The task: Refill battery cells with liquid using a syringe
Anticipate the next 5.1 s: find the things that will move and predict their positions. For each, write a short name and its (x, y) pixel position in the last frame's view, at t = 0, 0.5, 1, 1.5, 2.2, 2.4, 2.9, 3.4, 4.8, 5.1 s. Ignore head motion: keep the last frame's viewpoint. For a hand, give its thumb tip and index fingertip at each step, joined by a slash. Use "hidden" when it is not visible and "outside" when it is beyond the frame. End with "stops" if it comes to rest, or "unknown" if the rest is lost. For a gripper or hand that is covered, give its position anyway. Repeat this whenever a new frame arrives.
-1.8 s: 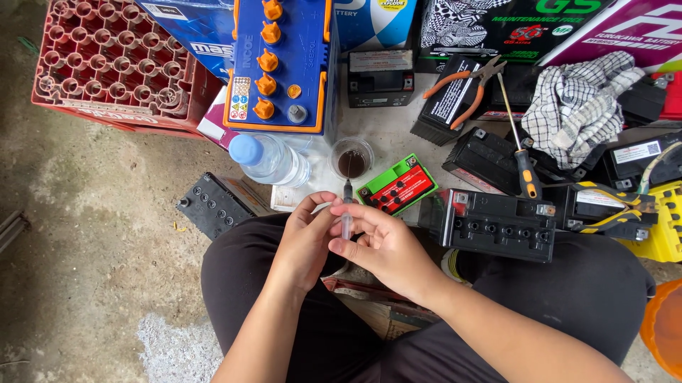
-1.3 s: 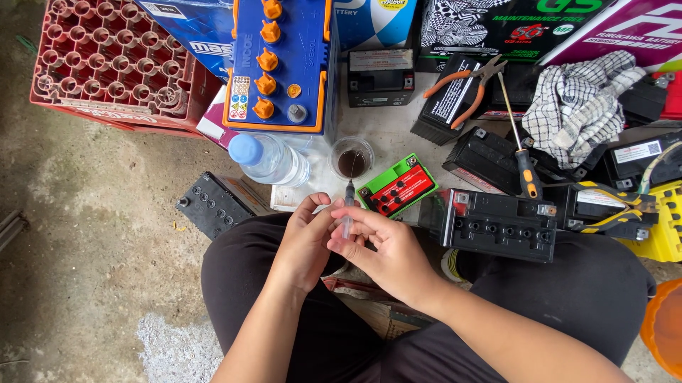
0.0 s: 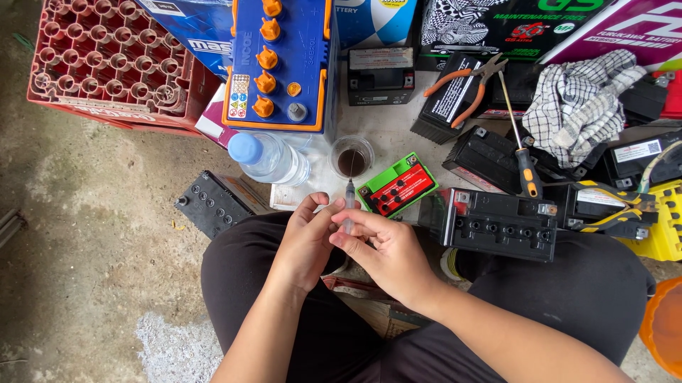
clear plastic syringe with needle: (350, 205) (351, 204) (351, 197) (358, 204) (575, 221) (572, 221) (550, 223) (527, 203) stops
left hand: (343, 197)/(329, 199) (342, 198)/(329, 200) (343, 194)/(327, 194) (349, 206)/(329, 202) (339, 232)/(339, 224) (359, 225)/(360, 219) (392, 223)/(392, 215) (509, 218)/(526, 148) (505, 209)/(517, 160) (506, 210)/(519, 161)
right hand: (335, 239)/(333, 216) (339, 235)/(334, 220) (340, 234)/(335, 223) (353, 254)/(348, 234) (638, 213)/(611, 204) (608, 214)/(595, 202) (561, 215)/(566, 208) (531, 194)/(526, 181) (526, 198)/(521, 177) (528, 200)/(519, 177)

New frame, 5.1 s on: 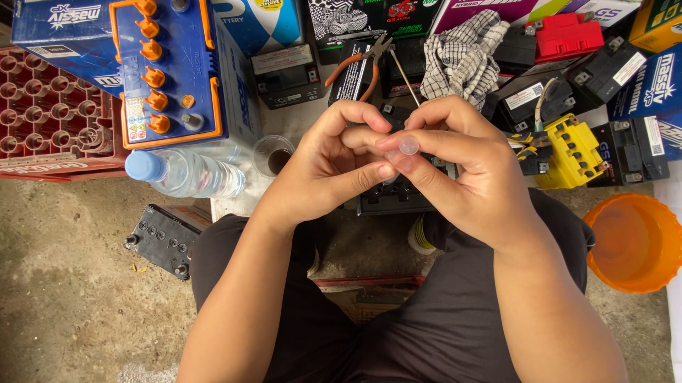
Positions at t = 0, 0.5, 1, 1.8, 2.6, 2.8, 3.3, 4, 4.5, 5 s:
clear plastic syringe with needle: (396, 163) (397, 163) (394, 164) (394, 165) (391, 162) (389, 161) (391, 159) (400, 149) (402, 146) (394, 144)
left hand: (387, 175)/(382, 129) (388, 175)/(382, 132) (385, 177)/(380, 133) (384, 177)/(377, 135) (384, 168)/(395, 116) (387, 150)/(395, 101) (391, 144)/(402, 76) (393, 144)/(414, 105) (392, 170)/(410, 144) (390, 165)/(404, 155)
right hand: (397, 162)/(386, 143) (398, 160)/(386, 147) (393, 162)/(382, 149) (391, 163)/(380, 149) (392, 153)/(382, 138) (392, 152)/(383, 133) (396, 146)/(388, 133) (411, 113)/(408, 104) (409, 120)/(408, 111) (393, 128)/(393, 121)

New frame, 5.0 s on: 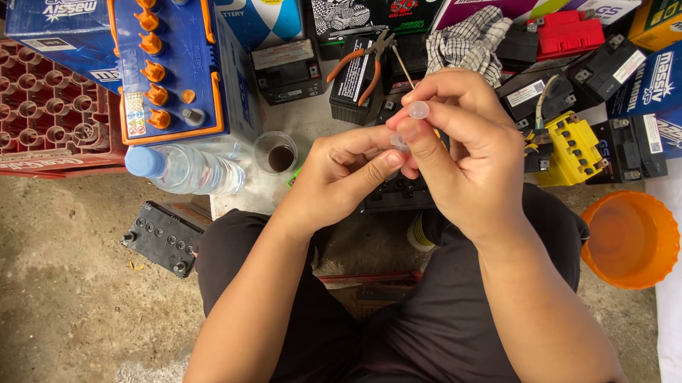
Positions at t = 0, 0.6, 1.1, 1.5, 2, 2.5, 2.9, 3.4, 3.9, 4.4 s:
left hand: (397, 161)/(412, 151) (403, 160)/(421, 135) (396, 153)/(413, 135) (395, 167)/(405, 161) (401, 170)/(403, 167) (399, 170)/(404, 165) (397, 167)/(406, 158) (402, 168)/(410, 153) (403, 167)/(411, 152) (405, 170)/(416, 153)
right hand: (402, 123)/(402, 116) (410, 122)/(407, 96) (398, 132)/(389, 110) (399, 152)/(407, 94) (400, 149)/(414, 95) (397, 137)/(396, 114) (401, 130)/(414, 101) (413, 96)/(446, 55) (417, 88)/(457, 40) (421, 98)/(474, 45)

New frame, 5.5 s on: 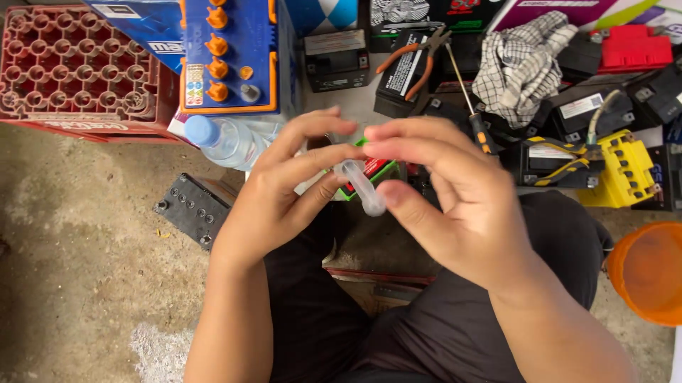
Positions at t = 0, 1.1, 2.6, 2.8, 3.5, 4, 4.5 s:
clear plastic syringe with needle: (357, 179) (307, 207) (313, 183) (311, 188) (333, 199) (498, 149) (515, 143)
left hand: (347, 181)/(362, 157) (309, 214)/(307, 190) (273, 219)/(282, 179) (272, 217)/(283, 180) (321, 207)/(317, 159) (480, 176)/(507, 137) (497, 169)/(521, 140)
right hand: (383, 194)/(375, 154) (299, 262)/(301, 185) (297, 227)/(303, 178) (297, 222)/(299, 183) (323, 217)/(317, 181) (513, 150)/(510, 116) (520, 139)/(516, 120)

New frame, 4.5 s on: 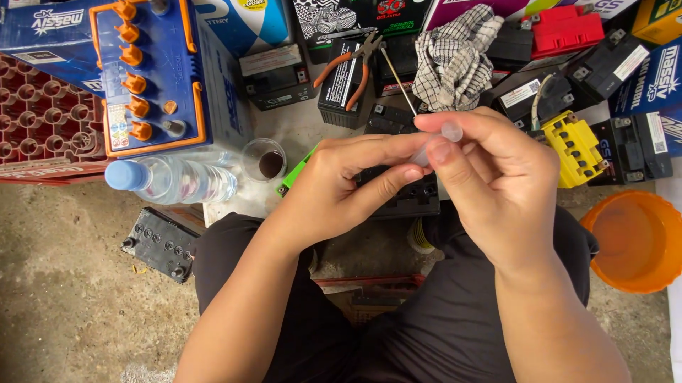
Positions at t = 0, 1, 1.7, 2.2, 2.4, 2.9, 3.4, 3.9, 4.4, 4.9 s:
clear plastic syringe with needle: (428, 152) (405, 166) (406, 158) (396, 171) (397, 173) (407, 173) (410, 169) (405, 164) (403, 162) (407, 166)
left hand: (415, 180)/(431, 149) (396, 191)/(413, 151) (395, 177)/(412, 149) (389, 170)/(411, 144) (391, 170)/(415, 153) (403, 156)/(432, 161) (407, 154)/(432, 152) (406, 145)/(425, 146) (403, 144)/(434, 140) (401, 149)/(436, 129)
right hand: (433, 148)/(429, 128) (404, 177)/(400, 154) (407, 171)/(393, 139) (400, 176)/(387, 146) (405, 179)/(386, 137) (409, 174)/(395, 148) (408, 160)/(397, 143) (407, 142)/(398, 132) (406, 140)/(401, 131) (408, 155)/(403, 137)

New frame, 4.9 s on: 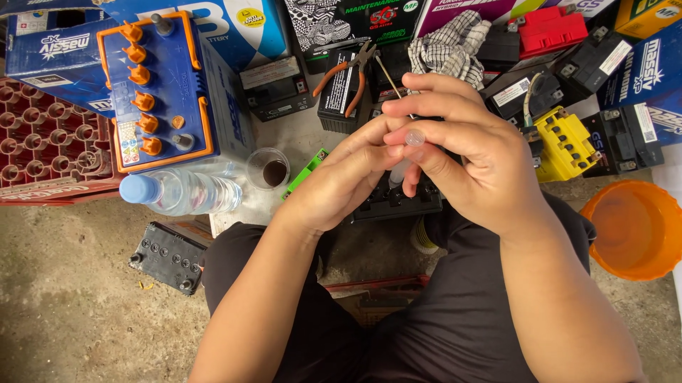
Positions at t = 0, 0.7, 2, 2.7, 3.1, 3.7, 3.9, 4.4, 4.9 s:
clear plastic syringe with needle: (401, 166) (405, 161) (407, 157) (404, 155) (404, 155) (402, 153) (401, 150) (406, 157) (406, 157)
left hand: (394, 150)/(425, 130) (397, 147)/(429, 137) (397, 152)/(425, 152) (395, 149)/(422, 150) (395, 148)/(424, 148) (393, 145)/(430, 119) (384, 134)/(433, 108) (398, 153)/(426, 137) (398, 154)/(422, 145)
right hand: (400, 156)/(394, 139) (408, 133)/(402, 126) (410, 127)/(404, 119) (410, 124)/(407, 114) (410, 124)/(405, 111) (406, 121)/(396, 117) (409, 118)/(397, 118) (406, 128)/(399, 128) (407, 126)/(405, 120)

